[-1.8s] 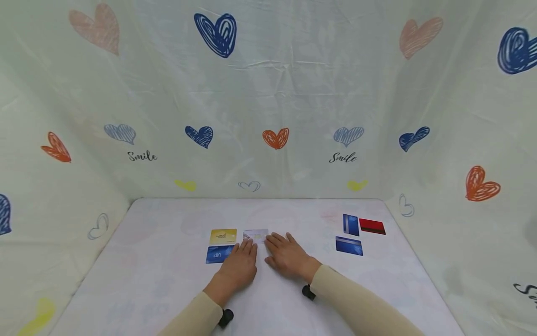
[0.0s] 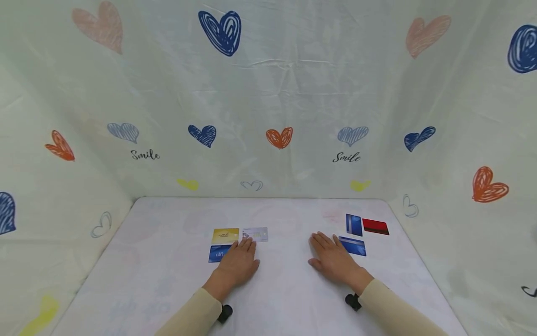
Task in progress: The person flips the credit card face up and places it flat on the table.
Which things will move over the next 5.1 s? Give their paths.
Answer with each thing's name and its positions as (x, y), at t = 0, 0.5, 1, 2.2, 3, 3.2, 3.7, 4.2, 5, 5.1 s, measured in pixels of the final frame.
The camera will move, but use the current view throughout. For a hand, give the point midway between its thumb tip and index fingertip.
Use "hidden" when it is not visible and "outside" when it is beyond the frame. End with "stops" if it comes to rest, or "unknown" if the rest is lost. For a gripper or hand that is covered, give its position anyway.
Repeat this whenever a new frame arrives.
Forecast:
blue credit card: (353, 245) (352, 244) (335, 245) (275, 256) (273, 256) (273, 257) (273, 256) (273, 257) (272, 252) (272, 252)
left hand: (254, 255) (256, 256) (254, 252) (268, 277) (264, 260) (263, 262) (263, 262) (261, 261) (263, 254) (264, 253)
right hand: (308, 253) (348, 261) (335, 262) (280, 269) (279, 257) (278, 259) (280, 259) (278, 258) stops

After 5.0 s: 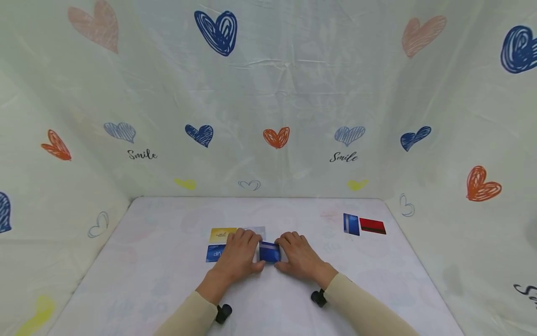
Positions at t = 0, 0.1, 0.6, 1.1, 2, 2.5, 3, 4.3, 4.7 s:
blue credit card: (269, 252) (270, 251) (268, 251) (266, 251) (264, 251) (264, 252) (260, 252) stops
left hand: (260, 253) (262, 253) (262, 252) (263, 253) (258, 253) (257, 255) (250, 255) (244, 256) (244, 256)

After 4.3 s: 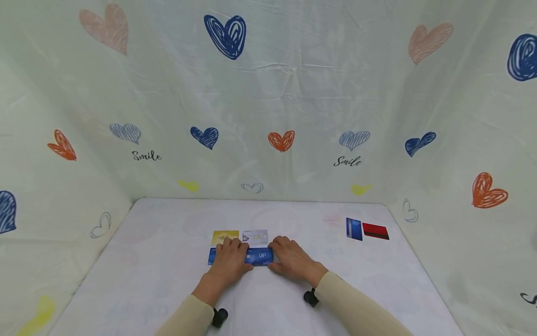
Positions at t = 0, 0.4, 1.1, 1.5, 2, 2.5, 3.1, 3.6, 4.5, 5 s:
blue credit card: (354, 229) (354, 229) (354, 229) (354, 229) (354, 229) (354, 229) (354, 229) (354, 227) (299, 248) (288, 267)
left hand: (247, 259) (246, 259) (258, 279) (256, 278) (257, 278) (256, 278) (257, 278) (257, 278) (257, 269) (280, 277)
right hand: (266, 259) (266, 259) (263, 272) (262, 272) unknown

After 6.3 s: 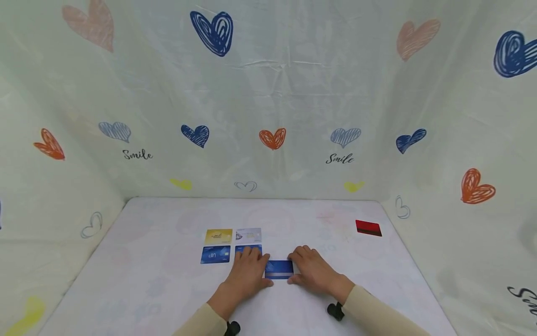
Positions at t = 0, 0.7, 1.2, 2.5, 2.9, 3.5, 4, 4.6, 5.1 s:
blue credit card: (279, 270) (279, 271) (281, 269) (280, 260) (280, 258) (275, 255) (277, 256) (282, 253) (285, 253)
left hand: (268, 273) (268, 275) (269, 272) (276, 262) (277, 261) (272, 259) (269, 259) (270, 256) (272, 255)
right hand: (286, 273) (286, 274) (286, 273) (281, 265) (278, 263) (281, 262) (283, 259) (289, 257) (291, 256)

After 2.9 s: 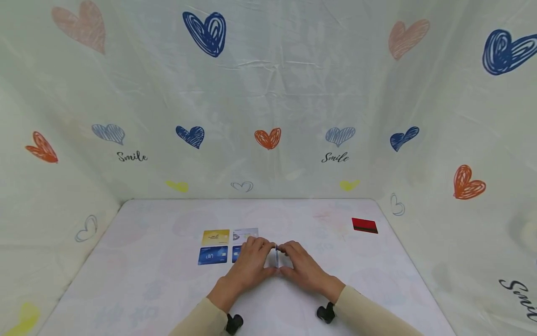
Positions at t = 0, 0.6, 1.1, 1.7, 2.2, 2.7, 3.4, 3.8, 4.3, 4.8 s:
blue credit card: (277, 257) (272, 255) (274, 255) (279, 253) (282, 252) (283, 251) (280, 250) (278, 239) (275, 234) (274, 232)
left hand: (274, 260) (269, 259) (266, 259) (267, 256) (269, 255) (270, 255) (281, 273) (281, 266) (280, 263) unknown
right hand: (275, 262) (278, 261) (280, 258) (286, 256) (288, 255) (288, 255) (286, 267) (282, 256) unknown

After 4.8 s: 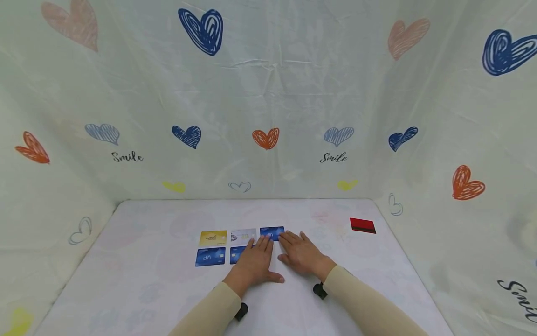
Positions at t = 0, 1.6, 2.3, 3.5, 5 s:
red credit card: (362, 225) (360, 224) (357, 226) (311, 247) (279, 266)
right hand: (276, 250) (354, 233) (352, 237) (308, 262) (287, 272)

